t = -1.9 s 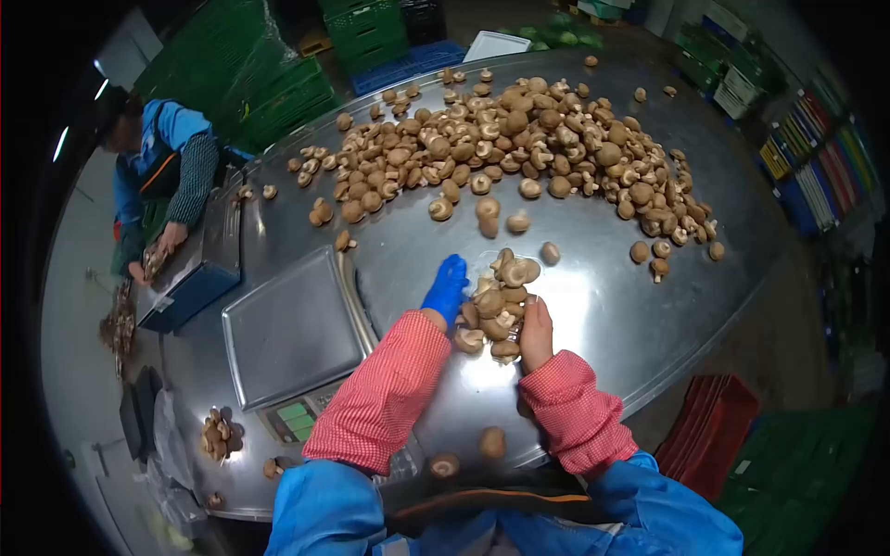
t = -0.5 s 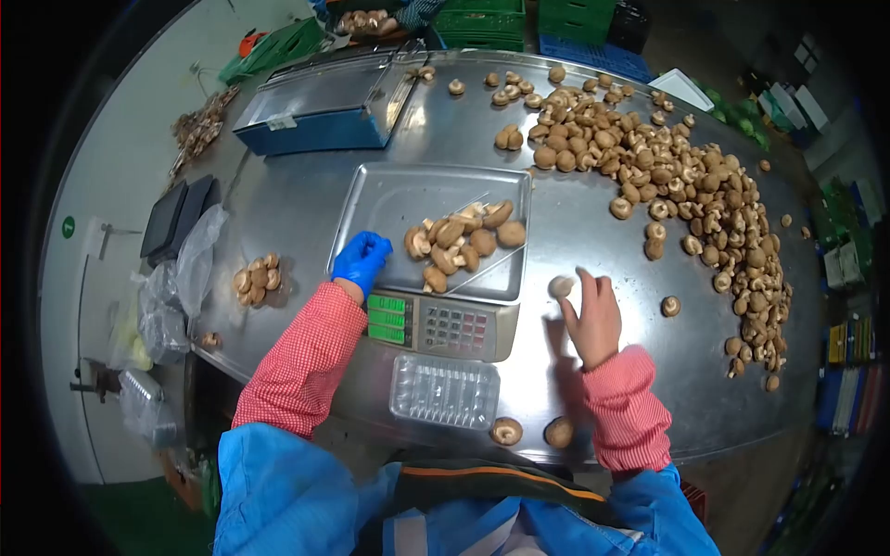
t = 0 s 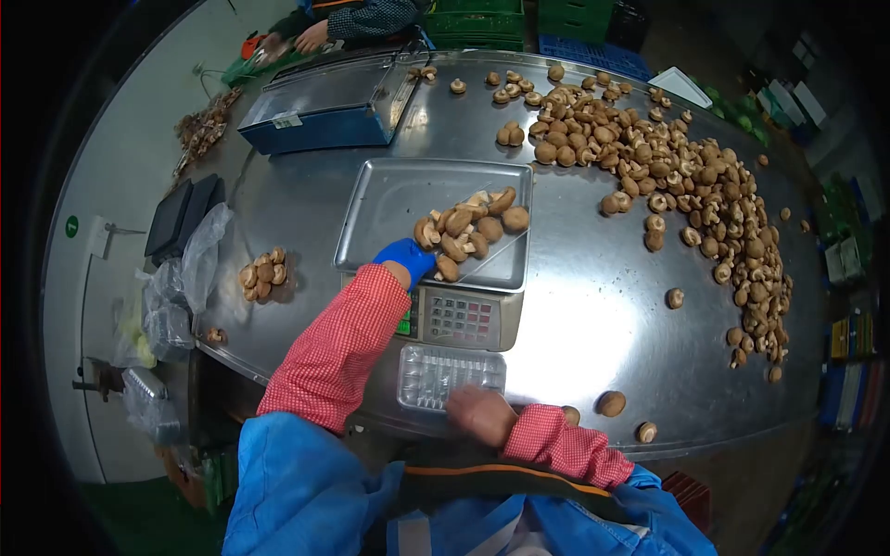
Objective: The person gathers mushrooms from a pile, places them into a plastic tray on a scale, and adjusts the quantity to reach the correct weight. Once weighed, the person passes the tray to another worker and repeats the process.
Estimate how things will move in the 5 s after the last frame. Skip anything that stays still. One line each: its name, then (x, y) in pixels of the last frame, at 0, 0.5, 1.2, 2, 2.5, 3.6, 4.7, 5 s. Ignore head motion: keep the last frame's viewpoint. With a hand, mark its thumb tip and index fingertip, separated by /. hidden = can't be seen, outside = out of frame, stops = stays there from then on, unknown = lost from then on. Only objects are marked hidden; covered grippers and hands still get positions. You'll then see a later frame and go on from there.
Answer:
clear plastic tray of mushrooms: (469, 232) (449, 224) (375, 128) (380, 73) (386, 34) stops
clear plastic tray of mushrooms: hidden hidden (447, 372) (546, 329) (666, 348) (674, 241) (525, 233) (467, 228)
large brown mushroom: hidden hidden hidden hidden hidden hidden (524, 208) (485, 213)
left hand: (436, 260)/(419, 262) (410, 239)/(406, 235) (349, 145)/(354, 137) (466, 193)/(479, 243) (643, 270)/(639, 257) (661, 258)/(653, 205) (522, 175)/(525, 178) (477, 177)/(484, 182)
right hand: (457, 417)/(457, 410) (457, 414)/(459, 412) (452, 410)/(455, 402) (560, 324)/(566, 320) (670, 321)/(668, 314) (684, 236)/(675, 239) (548, 249)/(533, 258) (519, 239)/(531, 229)

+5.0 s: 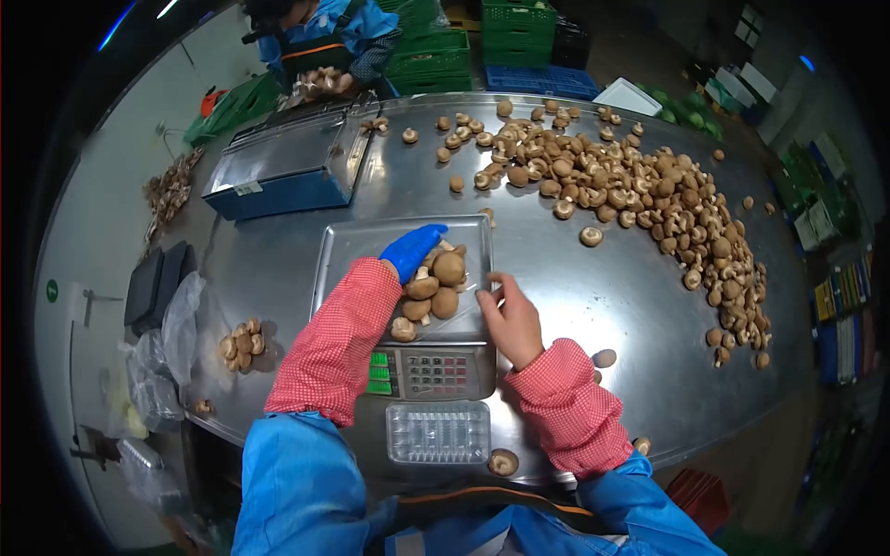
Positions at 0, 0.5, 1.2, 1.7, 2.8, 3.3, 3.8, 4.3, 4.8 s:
clear plastic tray of mushrooms: (431, 289) (427, 290) (427, 290) (431, 280) (407, 285) (404, 287) (355, 234) (307, 159) (313, 154)
large brown mushroom: (448, 268) (450, 263) (510, 265) hidden hidden hidden hidden hidden hidden
brown mushroom: hidden hidden hidden hidden (431, 233) (439, 265) (381, 207) hidden hidden
left hand: (436, 234)/(443, 236) (347, 277)/(360, 280) (388, 338)/(379, 331) (393, 328)/(385, 325) (381, 308)/(379, 294) (378, 302)/(379, 291) (338, 273)/(342, 252) (294, 192)/(304, 189) (421, 185)/(423, 185)
right hand: (483, 295)/(494, 281) (455, 264)/(480, 235) (505, 275)/(510, 260) (477, 256)/(473, 240) (427, 238)/(437, 215) (459, 315)/(454, 284) (444, 427)/(444, 420) (440, 461)/(449, 454) (640, 374)/(646, 362)

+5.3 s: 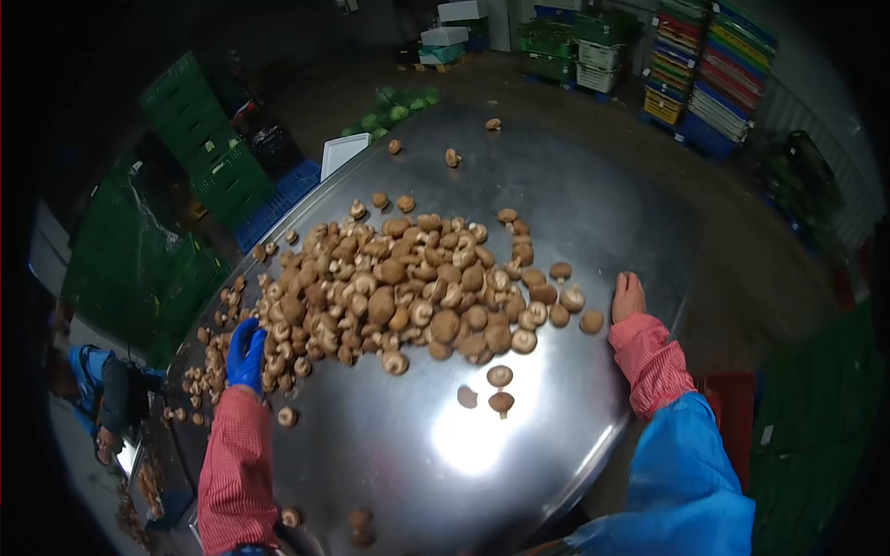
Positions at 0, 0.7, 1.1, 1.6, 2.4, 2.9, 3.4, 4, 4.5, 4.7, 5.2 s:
pile of brown mushrooms: (396, 292) (429, 302) (398, 338) (356, 382) (360, 365) (374, 409) (360, 413) (334, 396) (329, 389) stops
left hand: (259, 335)/(252, 320) (421, 226)/(406, 217) (406, 278)/(392, 255) (345, 375)/(333, 341) (321, 285)/(311, 273) (318, 372)/(302, 349) (517, 519)/(514, 489) (396, 506)/(412, 493) outside outside outside
right hand: (623, 275)/(625, 274) (464, 205)/(464, 209) (420, 256)/(416, 251) (357, 355)/(350, 329) (339, 258)/(341, 255) (352, 346)/(345, 327) (542, 354)/(538, 337) (392, 421)/(417, 392) outside unknown

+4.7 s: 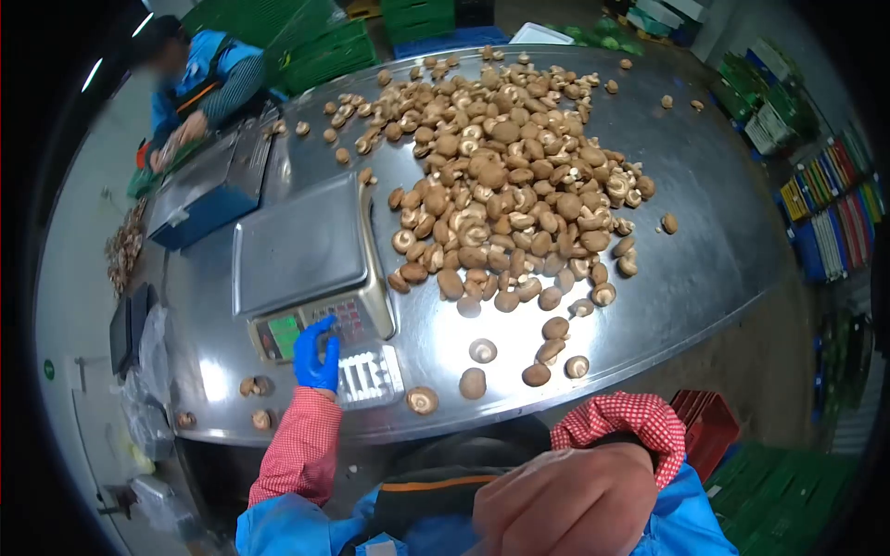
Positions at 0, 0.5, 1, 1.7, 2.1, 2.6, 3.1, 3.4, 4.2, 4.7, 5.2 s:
clear plastic tray of mushrooms: hidden (395, 365) (397, 369) (387, 368) (530, 370) (585, 311) (553, 300) (540, 299) (339, 244) (320, 242) (306, 251)
stack of clear plastic trays: (364, 378) (392, 370) stops
left hand: (333, 339)/(323, 318) (355, 371)/(341, 343) (358, 379)/(345, 342) (341, 374)/(328, 358) (483, 349)/(485, 324) (519, 319)/(493, 249) (545, 319)/(528, 246) (509, 278)/(488, 244) (320, 215)/(328, 198) (302, 221)/(297, 200) (496, 292)/(510, 268)
right hand: outside (406, 403)/(408, 397) (407, 401)/(404, 396) (409, 401)/(408, 396) (529, 345)/(529, 333) (599, 289)/(594, 284) (572, 279)/(564, 273) (568, 294)/(559, 289) (348, 266)/(350, 267) (462, 306)/(469, 284) (486, 283)/(506, 260)

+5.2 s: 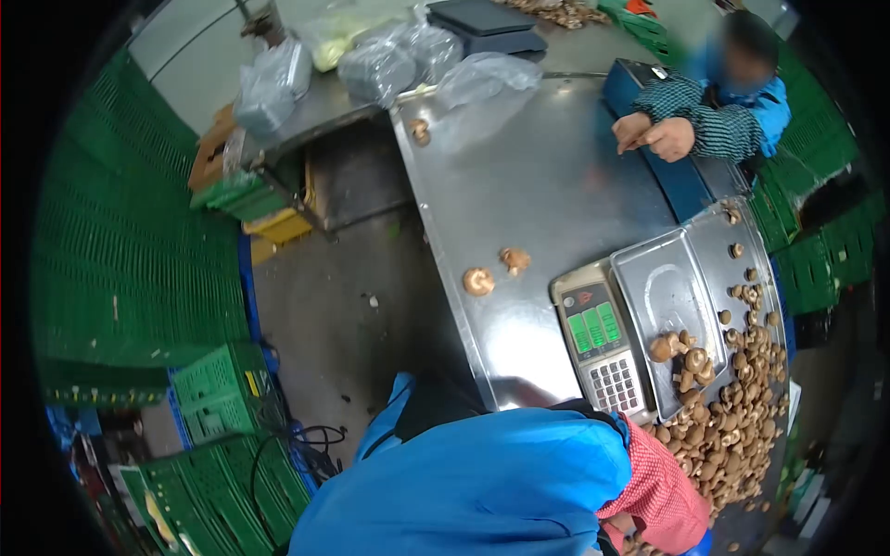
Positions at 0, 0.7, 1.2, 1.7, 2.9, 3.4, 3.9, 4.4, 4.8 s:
clear plastic tray of mushrooms: (683, 361) (683, 361) (683, 361) (683, 361) (680, 350) (681, 351) (689, 352) (731, 277) (731, 188)
clear plastic tray of mushrooms: hidden hidden hidden hidden hidden hidden (587, 457) (633, 454) (654, 443)
large brown mushroom: hidden (681, 479) (676, 363) (678, 353) (678, 353) (678, 353) (674, 346) (709, 271) hidden
brown mushroom: hidden hidden hidden hidden (683, 381) (685, 384) (679, 380) (725, 300) hidden
left hand: outside/(681, 555) (699, 442)/(711, 440) (658, 320)/(660, 322) (646, 294)/(648, 290) (642, 315)/(638, 305) (650, 304)/(645, 294) (651, 312)/(655, 304) (680, 253)/(681, 242) (683, 175)/(685, 183)
right hand: (636, 491)/(650, 497) (685, 478)/(679, 482) (672, 374)/(696, 381) (697, 435)/(697, 438) (690, 401)/(696, 407) (566, 475)/(575, 478) (563, 474)/(566, 474) (635, 475)/(643, 474) (641, 469)/(646, 471)

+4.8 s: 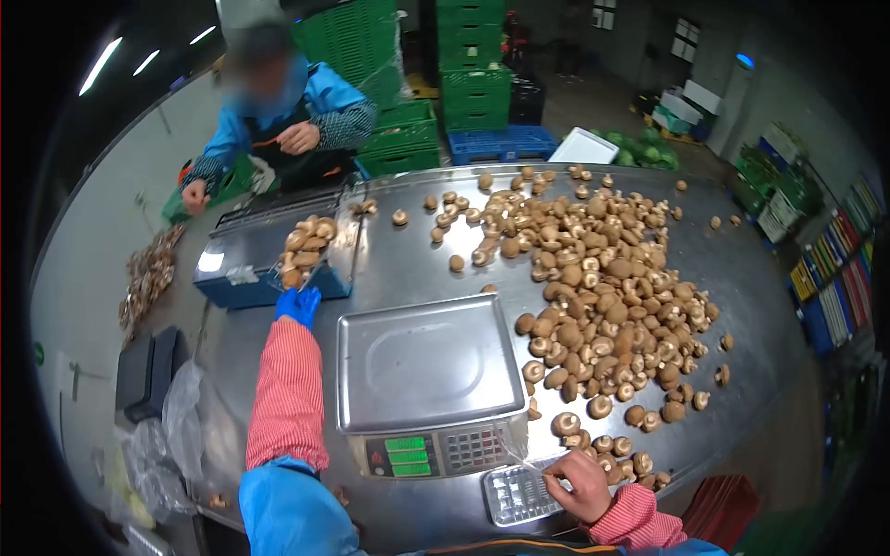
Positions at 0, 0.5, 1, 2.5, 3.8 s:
clear plastic tray of mushrooms: (306, 250) (332, 248) stops
clear plastic tray of mushrooms: (528, 459) (595, 471) (703, 438) (636, 427) (457, 369)
left hand: (294, 287)/(304, 284) (548, 448)/(554, 441) (593, 432)/(583, 372) (631, 394)/(623, 383) (445, 359)/(442, 333)
right hand: (552, 478)/(556, 474) (589, 468)/(608, 443) (718, 433)/(721, 428) (667, 410)/(657, 406) (527, 388)/(514, 390)

